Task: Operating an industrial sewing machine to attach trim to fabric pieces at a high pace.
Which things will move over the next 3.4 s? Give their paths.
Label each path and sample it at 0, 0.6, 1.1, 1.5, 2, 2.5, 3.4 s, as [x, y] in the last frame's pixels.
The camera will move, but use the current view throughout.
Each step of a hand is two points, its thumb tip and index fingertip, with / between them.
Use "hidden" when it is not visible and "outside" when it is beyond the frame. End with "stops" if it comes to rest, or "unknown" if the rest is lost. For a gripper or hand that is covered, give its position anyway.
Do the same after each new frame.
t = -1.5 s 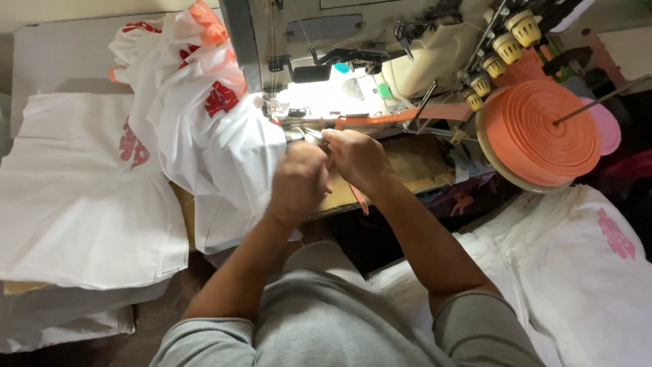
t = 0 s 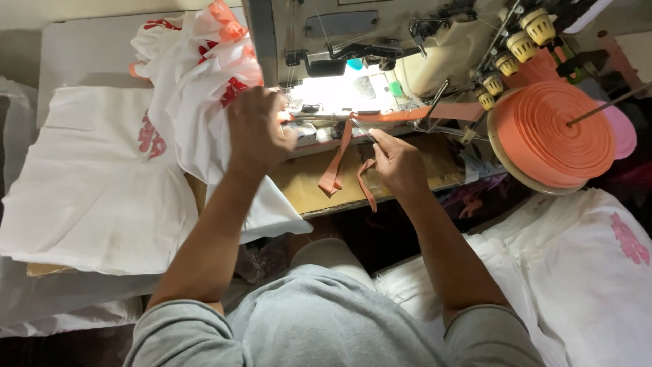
metal tweezers: [365, 129] [362, 130] [362, 129] [342, 134] [326, 130] [371, 131] [361, 126]
long orange trim strip: [339, 155] [340, 148] [341, 144] [262, 122] [284, 123] [278, 125] [285, 120]
left hand: [282, 122]/[277, 116] [241, 110]/[240, 116] [277, 117]/[277, 116] [212, 131]/[206, 133] [276, 129]/[280, 120] [257, 131]/[258, 133] [272, 118]/[276, 121]
right hand: [375, 146]/[369, 131] [371, 145]/[366, 131] [372, 146]/[367, 132] [355, 150]/[349, 136] [345, 144]/[335, 133] [382, 150]/[374, 136] [372, 142]/[365, 129]

